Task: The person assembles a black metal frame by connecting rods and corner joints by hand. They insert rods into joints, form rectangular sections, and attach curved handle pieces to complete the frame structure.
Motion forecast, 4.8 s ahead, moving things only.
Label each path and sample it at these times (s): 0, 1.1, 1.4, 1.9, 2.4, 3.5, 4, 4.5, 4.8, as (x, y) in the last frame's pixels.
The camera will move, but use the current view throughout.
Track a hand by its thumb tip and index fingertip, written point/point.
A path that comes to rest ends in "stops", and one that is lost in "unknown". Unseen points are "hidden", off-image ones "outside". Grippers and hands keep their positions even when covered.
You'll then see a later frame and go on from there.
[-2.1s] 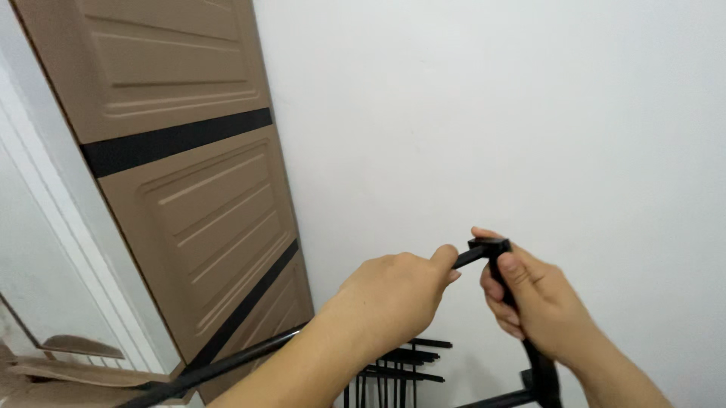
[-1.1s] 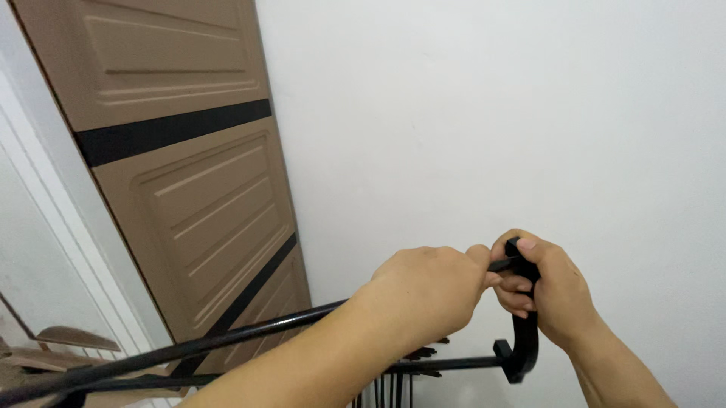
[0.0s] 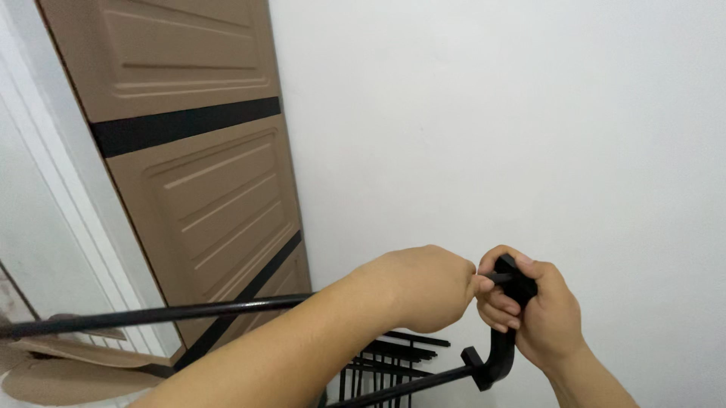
black rod frame with curved end pieces: (301, 351) (303, 363) (313, 348) (336, 356) (339, 369) (463, 287) (463, 279) (459, 284) (454, 281)
left hand: (484, 283)/(453, 307) (459, 282)/(429, 283) (470, 282)/(438, 284) (490, 304)/(455, 299) (499, 332)/(460, 326) (471, 235)/(482, 255) (464, 234)/(474, 245) (463, 229)/(467, 239) (460, 231)/(463, 244)
right hand: (522, 258)/(491, 274) (619, 165)/(509, 181) outside/(665, 109) (610, 203)/(463, 188) (642, 244)/(473, 207) (473, 248)/(468, 259) (470, 235)/(467, 248) (465, 236)/(460, 249) (462, 233)/(456, 244)

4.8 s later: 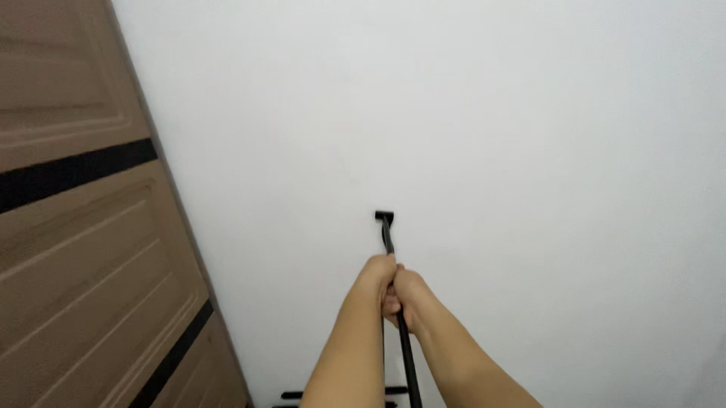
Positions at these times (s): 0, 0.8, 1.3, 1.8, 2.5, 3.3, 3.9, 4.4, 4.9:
black rod frame with curved end pieces: (396, 317) (392, 315) (401, 324) (394, 328) (373, 277) (365, 274) (358, 276) (355, 262) (339, 308)
left hand: (396, 258)/(400, 272) (334, 273)/(359, 269) (356, 325)/(340, 323) (329, 345)/(352, 357) (324, 283)/(334, 290) (320, 298)/(328, 304) (322, 310)/(325, 315) (299, 290)/(303, 309) (326, 296)/(292, 250)
right hand: (396, 263)/(390, 278) (456, 246)/(456, 245) (458, 235)/(438, 240) (451, 232)/(428, 236) (439, 287)/(416, 291) (459, 259)/(424, 293) (430, 243)/(420, 281) (407, 246)/(406, 258) (343, 239)/(328, 245)

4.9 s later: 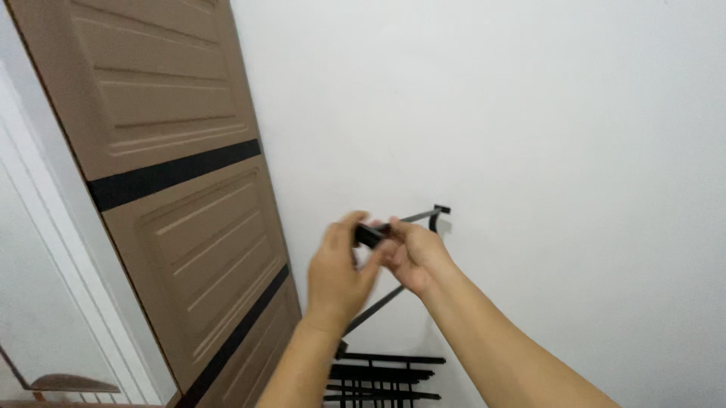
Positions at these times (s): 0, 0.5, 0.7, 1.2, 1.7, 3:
black rod frame with curved end pieces: (391, 266) (420, 268) (419, 267) (417, 263) (415, 266) (384, 216)
left hand: (386, 251)/(360, 218) (259, 225)/(274, 222) (250, 223)/(270, 223) (246, 214)/(243, 227) (256, 221)/(234, 239) (410, 286)/(397, 270)
right hand: (395, 217)/(383, 221) (560, 190)/(582, 205) (540, 193)/(567, 198) (535, 195)/(530, 219) (539, 194)/(535, 217) (425, 223)/(416, 222)

